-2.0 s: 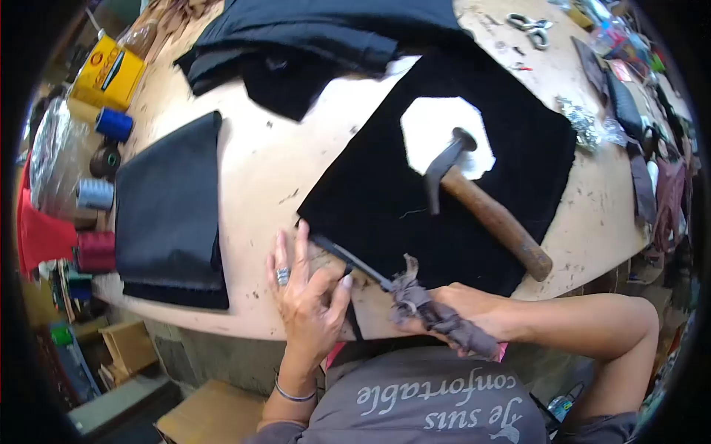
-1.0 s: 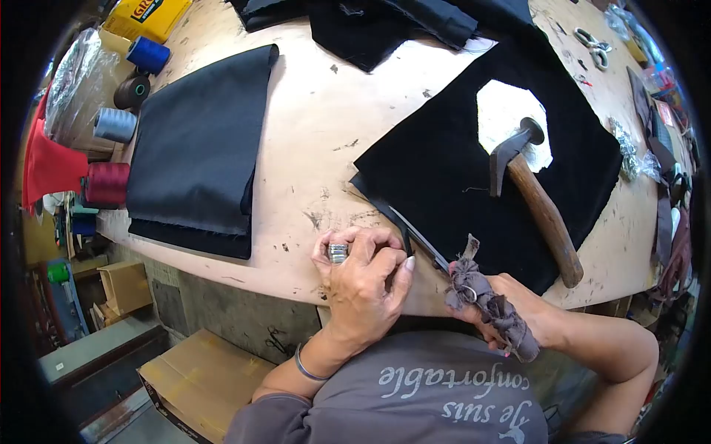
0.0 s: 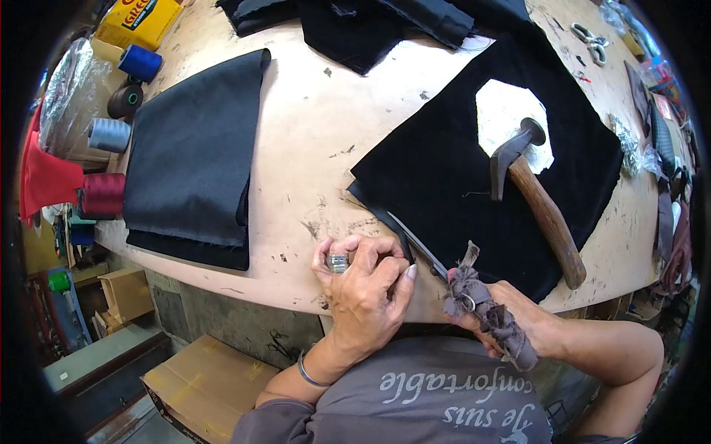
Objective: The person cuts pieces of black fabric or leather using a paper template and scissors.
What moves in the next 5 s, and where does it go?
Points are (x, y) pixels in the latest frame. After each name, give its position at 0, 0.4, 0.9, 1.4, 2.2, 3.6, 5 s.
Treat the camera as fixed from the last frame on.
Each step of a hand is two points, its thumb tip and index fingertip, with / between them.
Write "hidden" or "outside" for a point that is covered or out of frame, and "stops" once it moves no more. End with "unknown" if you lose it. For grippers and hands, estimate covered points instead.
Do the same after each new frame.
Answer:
large scissors with cloth-wrapped handles: (458, 284) (447, 278) (440, 272) (429, 261) (412, 239) (613, 243) (614, 236)
thin black fabric strip: (404, 246) (400, 244) (395, 245) (394, 241) (384, 232) hidden hidden
left hand: (408, 271)/(404, 272) (407, 274)/(403, 274) (406, 275)/(401, 274) (405, 279)/(400, 275) (405, 279)/(402, 272) (449, 365)/(474, 365) (498, 119)/(493, 91)
right hand: (442, 317)/(462, 317) (432, 305)/(457, 315) (425, 295)/(448, 310) (424, 282)/(450, 306) (423, 280)/(425, 280) (615, 259)/(619, 254) (550, 252)/(572, 223)

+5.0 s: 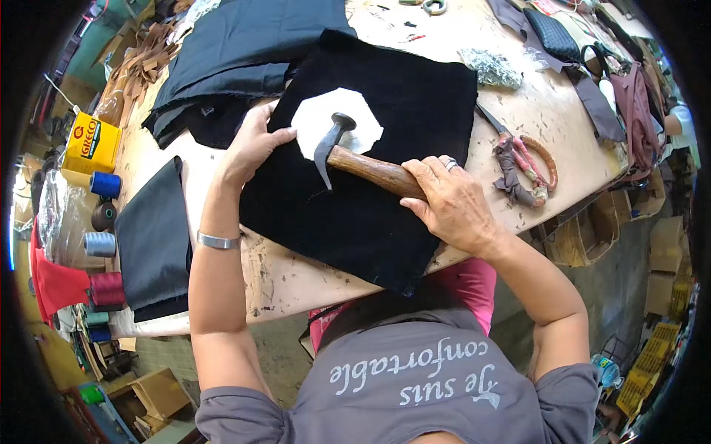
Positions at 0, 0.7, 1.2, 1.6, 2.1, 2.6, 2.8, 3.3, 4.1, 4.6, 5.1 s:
black velvety fabric piece: (361, 166) (326, 207) (368, 200) (366, 179) (363, 198) (365, 191) (355, 198) (361, 188) (349, 187) (350, 188) (359, 169)
wooden-handled hammer: (378, 172) (437, 83) (341, 210) (293, 185) (337, 190) (349, 152) (346, 149) (360, 135) stops
white octagonal paper template: (337, 125) (290, 176) (371, 142) (371, 131) (379, 160) (386, 160) (380, 163) (383, 149) (384, 138) stops
left hand: (302, 131)/(299, 113) (256, 149)/(270, 124) (397, 102)/(408, 105) (377, 192)/(388, 173) (308, 267)/(316, 253) (303, 229)/(288, 185) (279, 206)/(279, 167) (292, 181)/(287, 143) (250, 188)/(246, 163) (256, 198)/(242, 164) (272, 221)/(251, 181)
right hand: (410, 202)/(411, 166) (451, 109)/(463, 85) (391, 207)/(373, 181) (389, 184)/(370, 154) (379, 204)/(376, 172) (390, 173)/(391, 137) (396, 192)/(382, 154) (386, 269)/(366, 234) (393, 290)/(388, 282) (396, 287)/(389, 283) (407, 239)/(411, 194)

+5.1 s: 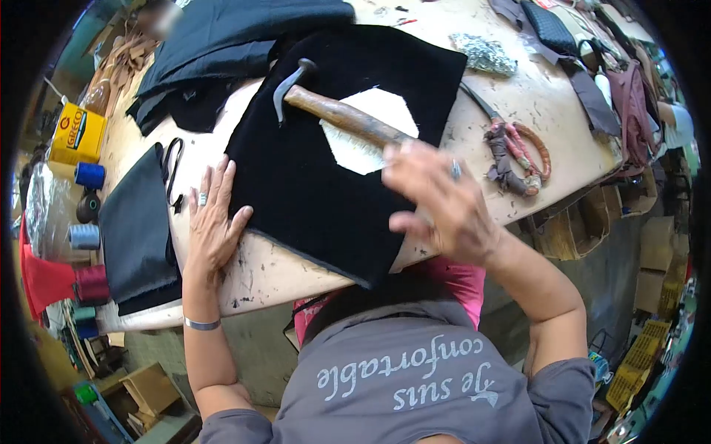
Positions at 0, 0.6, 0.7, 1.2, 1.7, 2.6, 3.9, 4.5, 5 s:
large scissors with cloth-wrapped handles: (507, 140) (507, 140) (507, 140) (507, 140) (507, 140) (507, 140) (519, 144) (540, 186) (462, 278)
black velvety fabric piece: (347, 150) (347, 150) (347, 150) (349, 129) (343, 128) (338, 133) (344, 154) stops
left hand: (251, 207)/(231, 165) (349, 302)/(345, 258) (355, 300)/(347, 260) (470, 97)/(454, 80) (443, 66)/(435, 66) (448, 81)/(433, 52) (397, 123)/(391, 91) (343, 287)/(331, 254) (311, 309)/(317, 294)
right hand: (392, 224)/(397, 176) (516, 137)/(519, 119) (494, 116)/(495, 93) (496, 120)/(494, 96) (494, 102)/(487, 76) (474, 87)/(464, 68) (535, 161)/(537, 140) (558, 189)/(522, 194) (463, 296)/(453, 291)

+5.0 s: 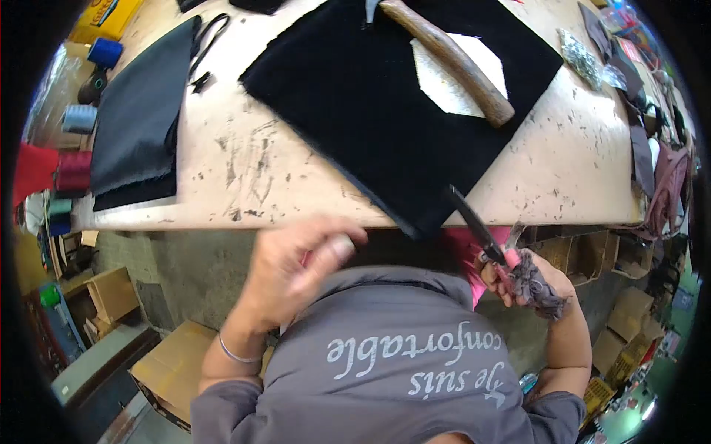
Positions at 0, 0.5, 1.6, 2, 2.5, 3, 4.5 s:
large scissors with cloth-wrapped handles: (508, 262) (500, 296) (477, 285) (476, 285) (462, 278) (451, 266) (439, 258)
left hand: (343, 246)/(355, 229) (402, 229)/(419, 240) (411, 239)/(414, 250) (410, 238)/(412, 253) (408, 238)/(410, 254) (407, 240)/(407, 257) unknown
right hand: (508, 280)/(490, 272) (505, 346)/(495, 303) (469, 330)/(461, 285) (468, 319)/(460, 286) (455, 315)/(447, 275) (440, 302)/(437, 271) (441, 296)/(425, 265)

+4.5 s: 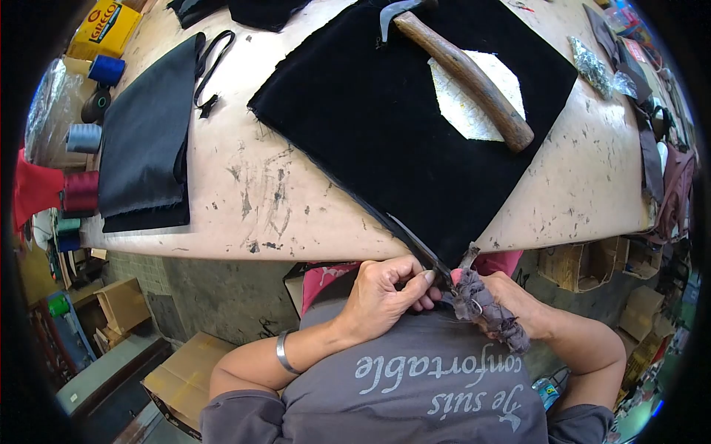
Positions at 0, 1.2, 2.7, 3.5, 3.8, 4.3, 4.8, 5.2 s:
large scissors with cloth-wrapped handles: (460, 286) (454, 274) (458, 271) (463, 273) stops
right hand: (462, 323)/(445, 293) (446, 310)/(442, 284) (483, 324)/(464, 299) (476, 316)/(464, 296) (464, 311)/(464, 302) (461, 296)/(466, 294) (480, 310)/(472, 295) (477, 312)/(470, 296)

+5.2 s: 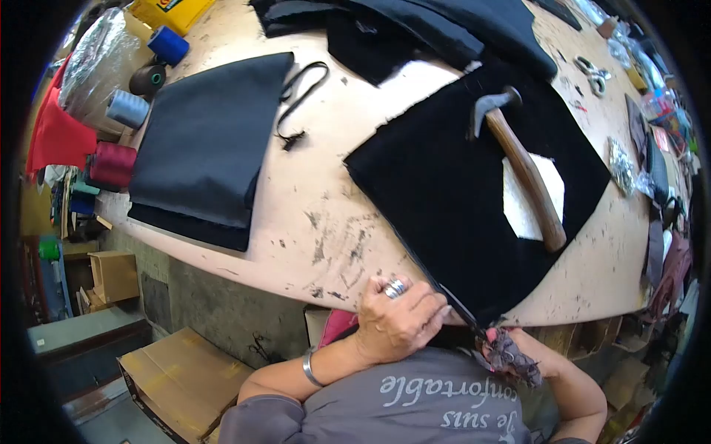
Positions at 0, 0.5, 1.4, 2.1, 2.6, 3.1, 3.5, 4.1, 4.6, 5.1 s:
large scissors with cloth-wrapped handles: (489, 340) (486, 342) (483, 337) (477, 331) (473, 326) (465, 318) (457, 311) (448, 294) (442, 280) (435, 271)
left hand: (440, 308)/(439, 304) (440, 309)/(436, 310) (439, 310)/(437, 309) (435, 311)/(435, 312) (436, 312)/(435, 314) (434, 314)/(430, 317) (430, 317)/(427, 316) stops
right hand: (492, 371)/(488, 358) (483, 374)/(478, 351) (471, 368)/(472, 350) (466, 363)/(469, 351) (461, 356)/(467, 349) (450, 347)/(458, 341) (446, 337)/(464, 340) (436, 318)/(453, 325) (436, 306)/(446, 316) (428, 300)/(444, 307)

